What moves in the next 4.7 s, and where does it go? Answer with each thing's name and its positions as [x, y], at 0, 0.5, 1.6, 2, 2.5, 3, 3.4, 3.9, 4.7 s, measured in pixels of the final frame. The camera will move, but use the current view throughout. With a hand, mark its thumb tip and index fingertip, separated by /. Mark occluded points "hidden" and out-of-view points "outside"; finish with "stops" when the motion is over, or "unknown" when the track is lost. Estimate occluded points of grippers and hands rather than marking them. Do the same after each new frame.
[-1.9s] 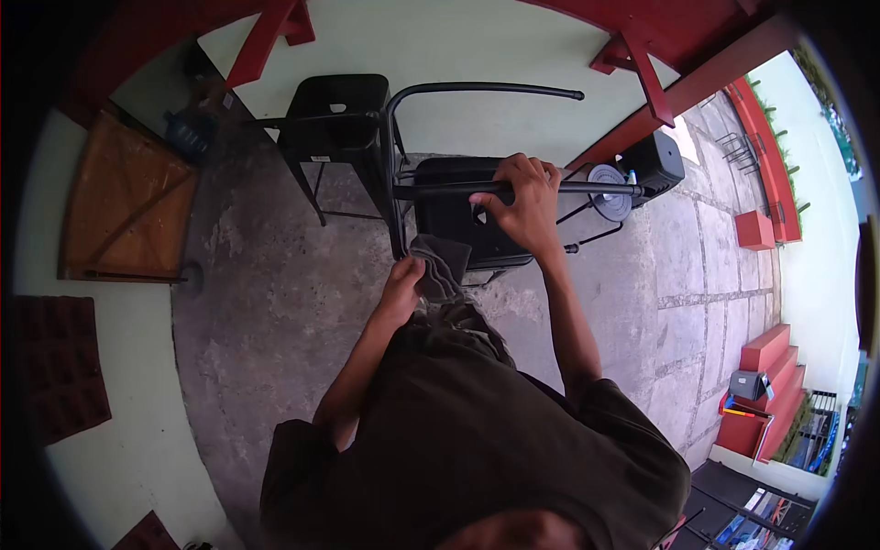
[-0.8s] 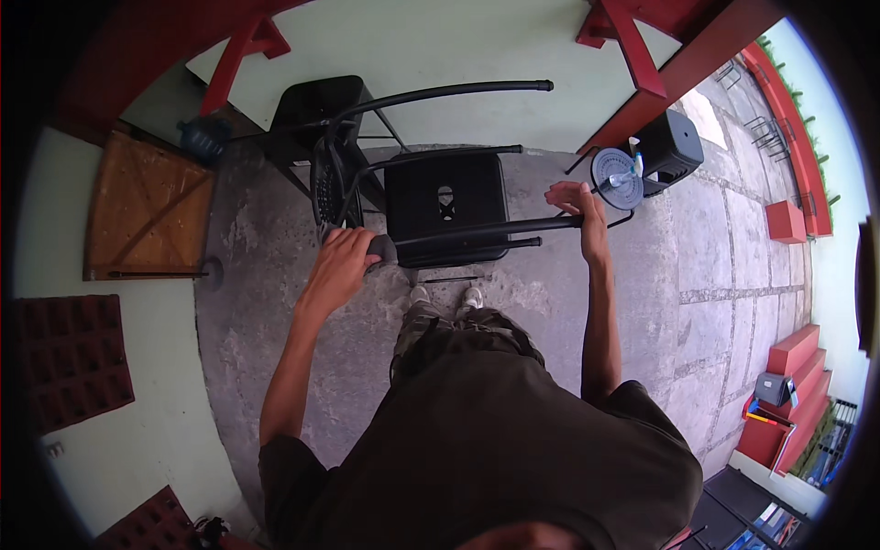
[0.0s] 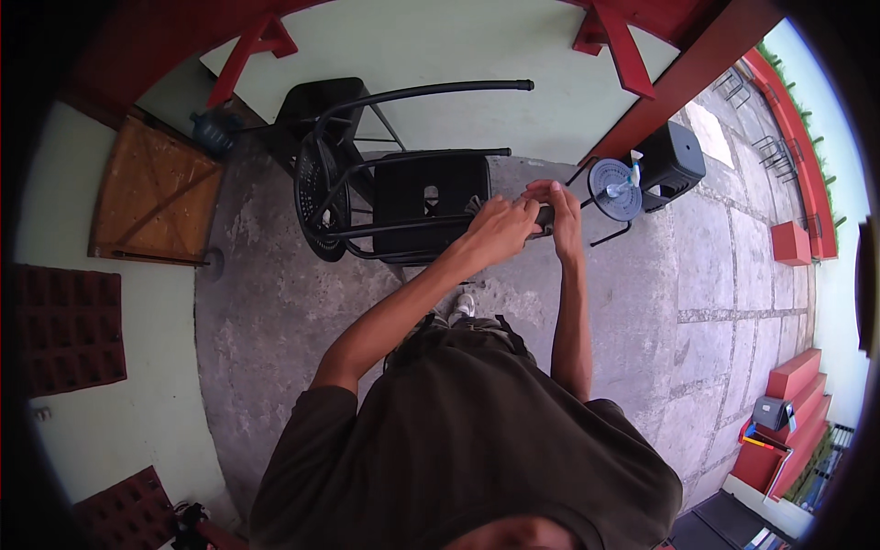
dark grey cleaning cloth: [533, 217] [334, 238] [352, 234] [434, 227] [518, 222] [366, 224] [531, 213] [421, 228] [499, 226]
left hand: [532, 228]/[522, 215] [340, 241]/[340, 223] [348, 235]/[344, 223] [435, 225]/[419, 222] [511, 229]/[502, 212] [355, 218]/[352, 214] [526, 224]/[515, 212] [416, 239]/[409, 214] [494, 228]/[492, 215]
right hand: [558, 180]/[531, 188] [552, 180]/[531, 190] [558, 194]/[541, 189] [553, 199]/[539, 188] [560, 200]/[544, 188] [558, 203]/[541, 189] [548, 202]/[532, 191] [555, 201]/[535, 191] [563, 198]/[543, 192]

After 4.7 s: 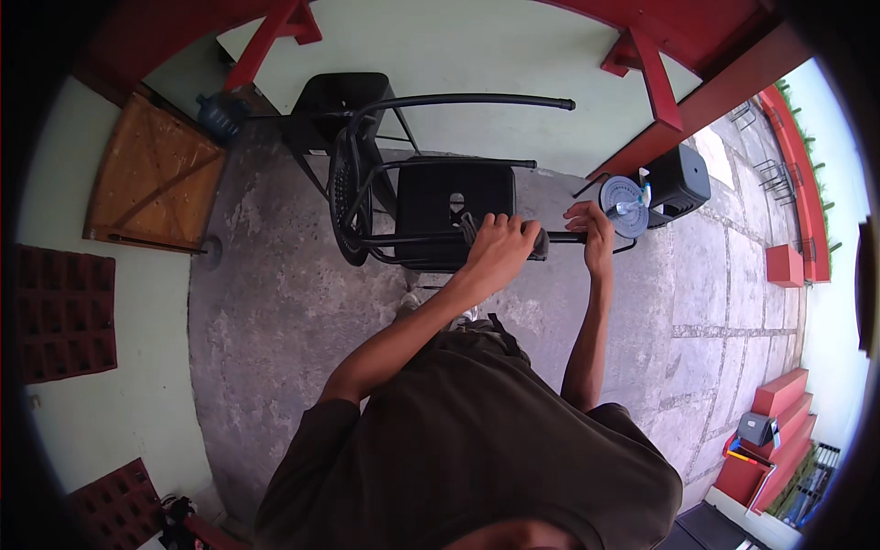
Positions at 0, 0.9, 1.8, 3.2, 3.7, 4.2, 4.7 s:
dark grey cleaning cloth: [529, 242] [419, 225] [414, 258] [457, 246] [574, 240] [448, 240] [491, 239]
left hand: [524, 244]/[524, 231] [464, 250]/[473, 223] [395, 256]/[412, 239] [444, 246]/[449, 230] [568, 242]/[563, 229] [432, 247]/[436, 223] [481, 240]/[478, 226]
right hand: [590, 219]/[572, 212] [420, 96]/[449, 111] [421, 198]/[441, 185] [605, 201]/[575, 200] [601, 197]/[563, 193] [566, 203]/[544, 202] [568, 197]/[545, 195]

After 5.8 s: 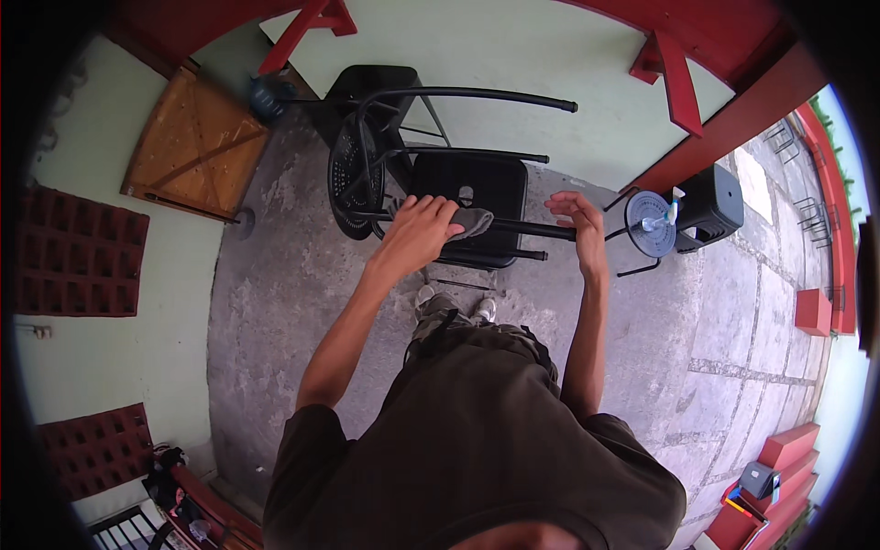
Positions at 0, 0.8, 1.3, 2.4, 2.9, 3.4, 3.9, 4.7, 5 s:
black metal stool with round perforated seat: [367, 170] [366, 164] [368, 172] [370, 170] [363, 177] [362, 165] [345, 160] [430, 208] [368, 186]
dark grey cleaning cloth: [467, 221] [374, 221] [456, 224] [429, 222] [568, 229] [388, 220] [361, 192] [395, 228] [377, 250]
left hand: [457, 226]/[451, 211] [371, 227]/[370, 206] [446, 228]/[443, 213] [426, 225]/[421, 208] [563, 243]/[551, 225] [387, 230]/[380, 212] [365, 196]/[362, 179] [391, 220]/[395, 215] [361, 235]/[386, 238]
right hand: [574, 209]/[555, 197] [585, 205]/[566, 198] [577, 209]/[558, 198] [580, 208]/[561, 198] [584, 205]/[565, 197] [592, 199]/[585, 205] [566, 101]/[591, 73] [323, 131]/[296, 127] [318, 137]/[291, 132]

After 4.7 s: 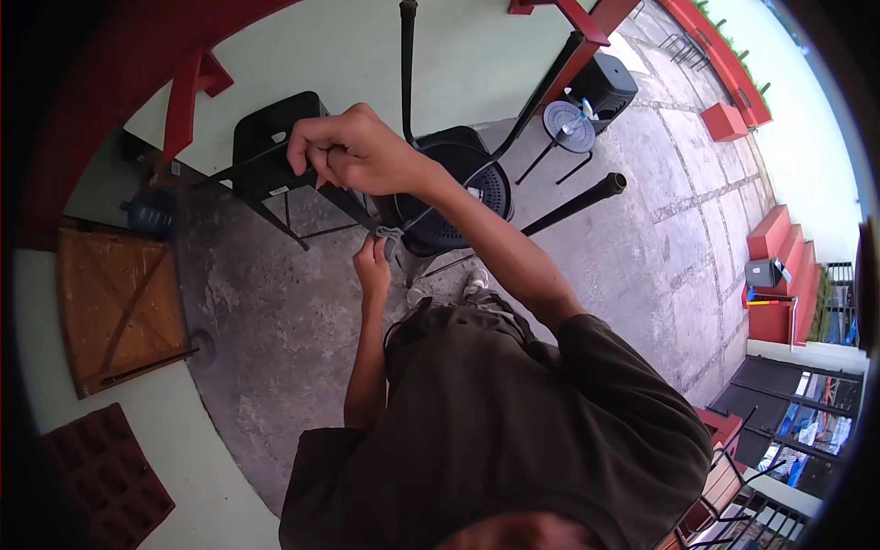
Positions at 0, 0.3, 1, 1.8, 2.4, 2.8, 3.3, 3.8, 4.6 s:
dark grey cleaning cloth: [389, 243] [393, 270] [410, 159] [476, 236] [412, 232] [427, 217] [450, 249] [455, 253] [412, 252]
left hand: [383, 237]/[381, 232] [370, 265]/[392, 256] [428, 171]/[423, 161] [464, 252]/[478, 220] [408, 253]/[409, 218] [444, 230]/[438, 197] [443, 267]/[447, 235] [451, 270]/[450, 241] [414, 270]/[409, 243]
right hand: [347, 156]/[309, 164] [337, 167]/[300, 174] [615, 164]/[605, 158] [487, 191]/[467, 165] [485, 196]/[465, 166] stops

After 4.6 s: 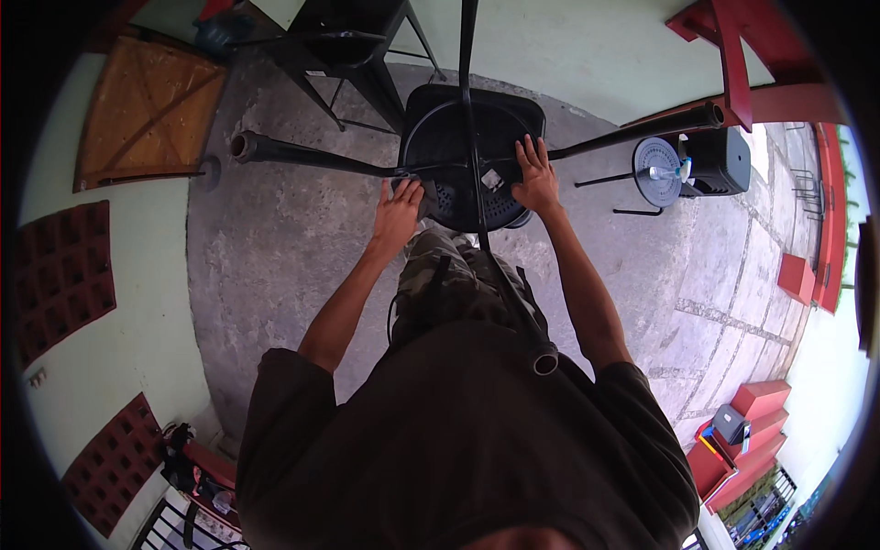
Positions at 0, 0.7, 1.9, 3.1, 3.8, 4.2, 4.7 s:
dark grey cleaning cloth: [417, 197] [450, 128] [428, 172] [500, 130] [484, 140] [477, 158] [493, 190]
left hand: [409, 215]/[419, 186] [442, 142]/[446, 122] [422, 186]/[420, 164] [500, 151]/[515, 133] [479, 159]/[502, 152] [465, 174]/[485, 160] [488, 208]/[518, 202]
right hand: [517, 186]/[518, 141] [520, 191]/[527, 145] [510, 192]/[519, 139] [503, 192]/[523, 137] [506, 189]/[522, 135] [525, 184]/[526, 142] [535, 194]/[529, 154]

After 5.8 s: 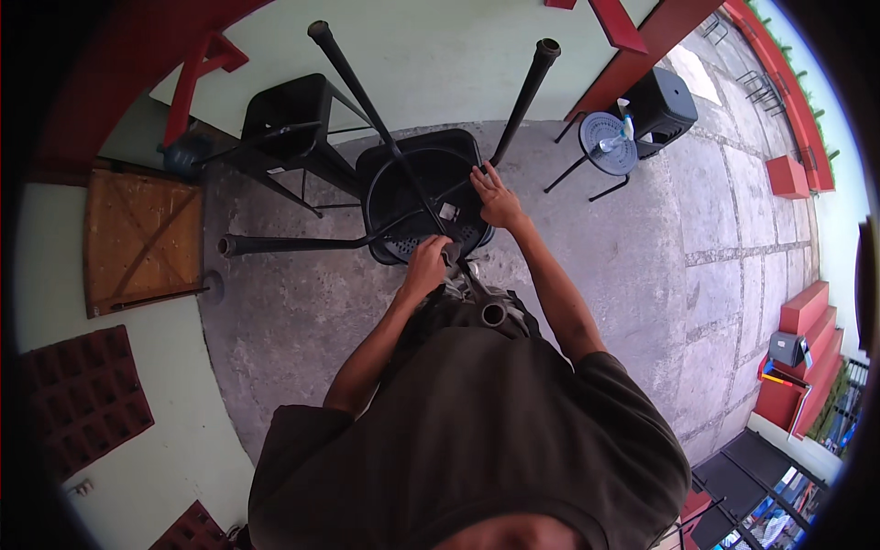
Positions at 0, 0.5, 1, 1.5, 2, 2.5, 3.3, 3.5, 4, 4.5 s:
black metal stool with round perforated seat: [426, 205] [427, 208] [419, 211] [415, 239] [406, 319] [503, 372] [613, 388] [655, 365] [695, 307] [743, 265]
dark grey cleaning cloth: [451, 260] [441, 274] [433, 290] [375, 313] [367, 389] [478, 448] [587, 338] [631, 310] [647, 261] hidden
left hand: [440, 255]/[450, 243] [474, 275]/[470, 261] [449, 269]/[440, 265] [417, 301]/[410, 296] [411, 398]/[406, 389] [522, 456]/[517, 447] [625, 321]/[614, 331] [663, 295]/[653, 306] [667, 241]/[665, 242] [713, 225]/[707, 219]
right hand: [489, 206]/[470, 176] [502, 247]/[494, 233] [485, 255]/[477, 248] [436, 267]/[424, 261] [415, 318]/[416, 300] [524, 371]/[518, 345] [616, 438]/[617, 420] [661, 421]/[663, 405] [720, 356]/[716, 347] [774, 295]/[771, 298]

